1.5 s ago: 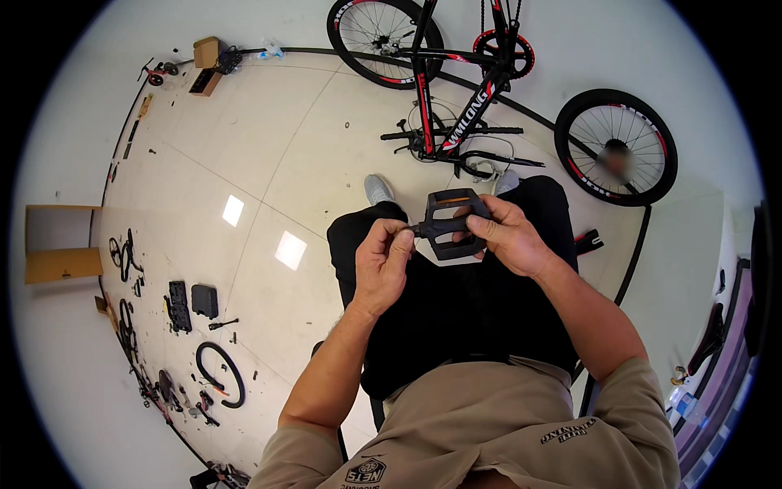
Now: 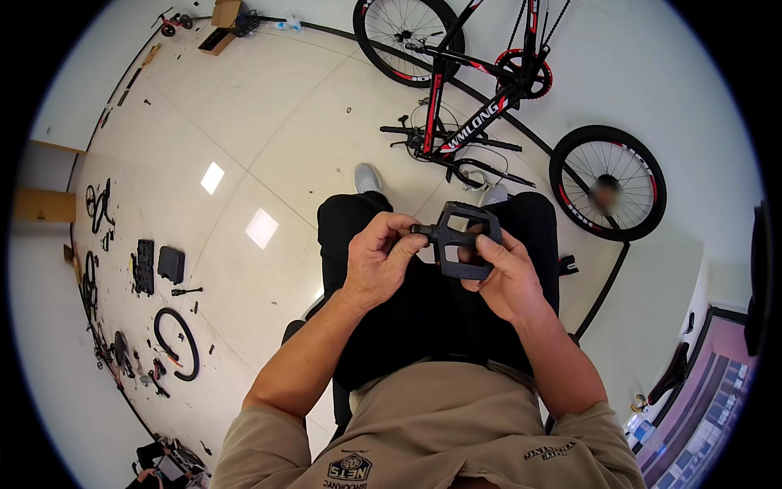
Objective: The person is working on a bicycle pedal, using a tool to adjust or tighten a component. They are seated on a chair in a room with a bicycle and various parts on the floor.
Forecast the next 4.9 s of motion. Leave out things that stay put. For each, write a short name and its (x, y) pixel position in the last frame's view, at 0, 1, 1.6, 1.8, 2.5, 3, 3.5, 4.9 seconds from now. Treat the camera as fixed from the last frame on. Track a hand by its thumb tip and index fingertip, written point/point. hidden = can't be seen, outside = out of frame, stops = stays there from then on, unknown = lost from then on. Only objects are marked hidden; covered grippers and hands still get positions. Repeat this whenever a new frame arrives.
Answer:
left hand: (421, 241)/(417, 225) (440, 258)/(438, 238) (440, 255)/(440, 227) (439, 255)/(439, 228) (440, 255)/(440, 232) (442, 248)/(438, 228) (444, 241)/(432, 244) (410, 223)/(410, 262)
right hand: (485, 235)/(472, 232) (480, 234)/(459, 240) (471, 233)/(459, 245) (470, 233)/(459, 247) (476, 227)/(459, 237) (492, 223)/(478, 212) (497, 230)/(490, 209) (463, 253)/(465, 239)

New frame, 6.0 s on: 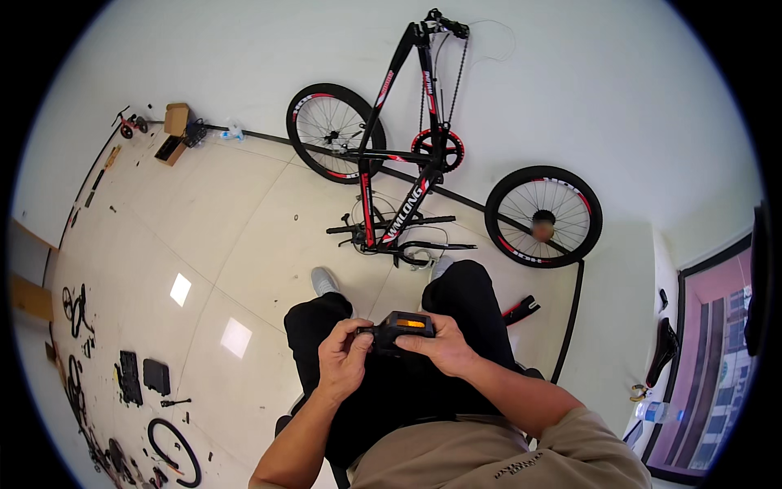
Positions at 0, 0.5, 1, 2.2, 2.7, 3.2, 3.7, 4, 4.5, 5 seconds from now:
black bicycle pedal with orange reflectors: (403, 333) (401, 337) (407, 333) (405, 338) (405, 334) (400, 340) (400, 334) (407, 332) (413, 317) (397, 284)
left hand: (368, 333)/(371, 325) (364, 327)/(361, 346) (370, 328)/(367, 330) (369, 331)/(364, 343) (368, 330)/(365, 332) (362, 327)/(356, 347) (362, 331)/(361, 328) (369, 334)/(367, 331) (383, 316)/(379, 308) (358, 271)/(360, 289)
right hand: (398, 340)/(394, 325) (394, 348)/(394, 335) (401, 343)/(401, 328) (399, 346)/(398, 332) (399, 343)/(400, 332) (394, 350)/(395, 336) (395, 341)/(394, 329) (402, 339)/(400, 327) (423, 320)/(417, 297) (400, 282)/(398, 268)

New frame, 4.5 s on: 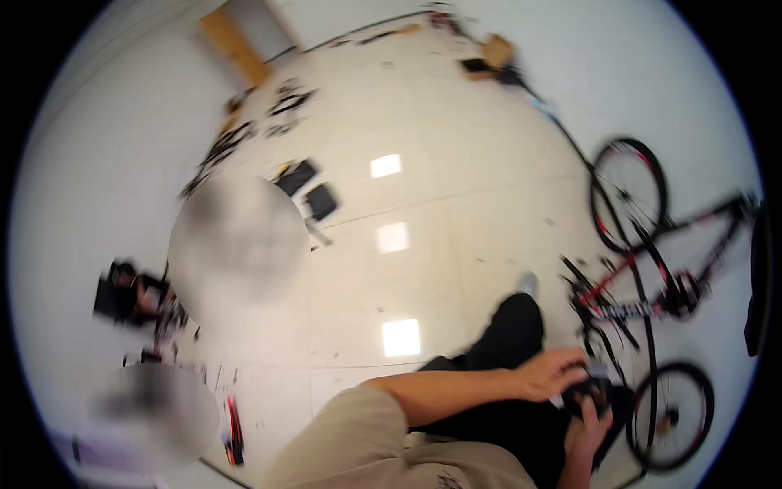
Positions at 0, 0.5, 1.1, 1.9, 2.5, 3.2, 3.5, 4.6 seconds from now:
black bicycle pedal with orange reflectors: (586, 394) (600, 362) (603, 357) (590, 389) (581, 395) stops
left hand: (581, 375)/(582, 367) (596, 329)/(579, 340) (597, 323)/(591, 332) (585, 360)/(570, 369) (574, 364)/(562, 376) (567, 367)/(559, 372) stops
right hand: (585, 401)/(594, 382) (602, 363)/(606, 350) (608, 356)/(606, 339) (594, 394)/(601, 371) (579, 399)/(585, 379) (583, 402)/(585, 384) (578, 409)/(580, 385) (577, 402)/(582, 390)

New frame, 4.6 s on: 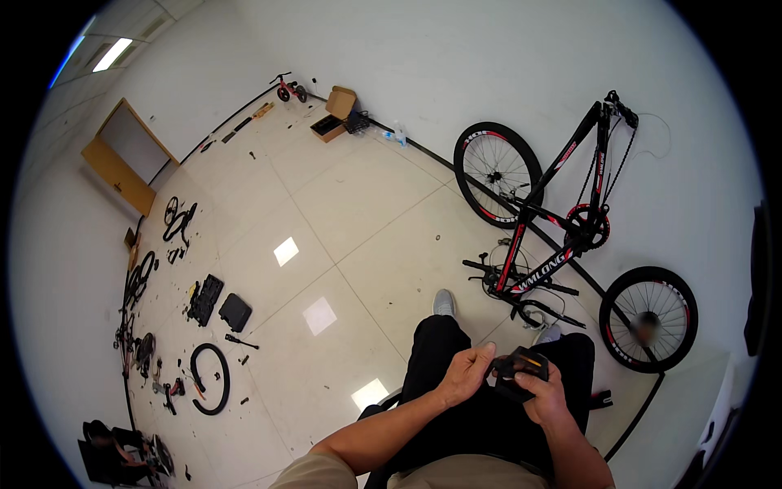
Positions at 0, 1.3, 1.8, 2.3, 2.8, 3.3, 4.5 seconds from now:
left hand: (492, 348)/(493, 365) (495, 353)/(491, 366) (499, 355)/(501, 357) (489, 349)/(484, 370) (485, 348)/(482, 361) (485, 344)/(474, 365) (492, 356)/(490, 353)

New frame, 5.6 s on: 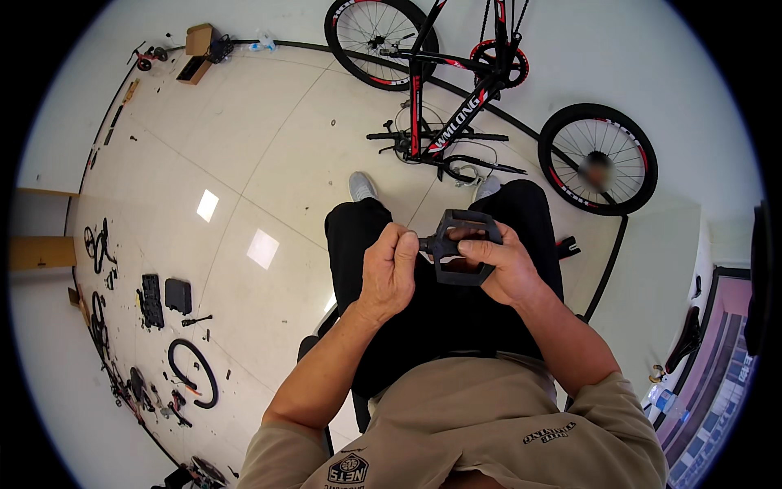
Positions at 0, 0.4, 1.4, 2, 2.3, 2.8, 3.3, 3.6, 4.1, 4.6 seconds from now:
black bicycle pedal with orange reflectors: (466, 247) (468, 242) (471, 242) (468, 243) (462, 242) (445, 223) (458, 222) (463, 231) (465, 220) (463, 221)
left hand: (413, 234)/(412, 247) (414, 236)/(420, 231) (422, 240)/(422, 227) (420, 235)/(420, 243) (408, 221)/(413, 252) (394, 217)/(406, 237) (414, 236)/(417, 229) (422, 242)/(427, 231) (423, 236)/(428, 244) (422, 232)/(430, 248)
right hand: (465, 246)/(455, 228) (468, 239)/(458, 223) (475, 239)/(464, 225) (473, 238)/(460, 224) (474, 234)/(452, 222) (487, 218)/(465, 202) (491, 201)/(472, 200) (490, 206)/(475, 208) (497, 199)/(483, 191) (496, 200)/(483, 190)

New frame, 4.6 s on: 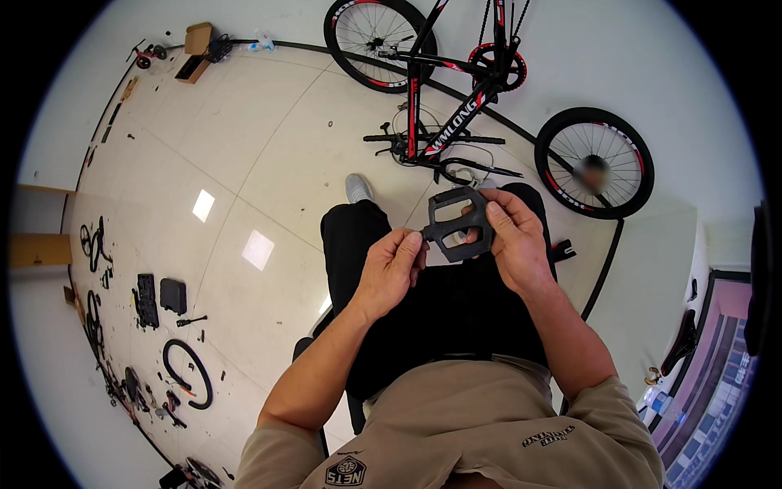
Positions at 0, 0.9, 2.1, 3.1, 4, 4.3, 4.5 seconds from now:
black bicycle pedal with orange reflectors: (459, 224) (471, 229) (478, 238) (478, 224) stops
left hand: (418, 234)/(426, 251) (436, 240)/(438, 260) (458, 260)/(464, 280) (448, 245)/(450, 247) (442, 253)/(437, 241) (443, 248)/(438, 238) (443, 244)/(437, 243)
right hand: (493, 203)/(480, 193) (497, 210)/(487, 197) (505, 207)/(493, 201) (505, 201)/(495, 192) stops

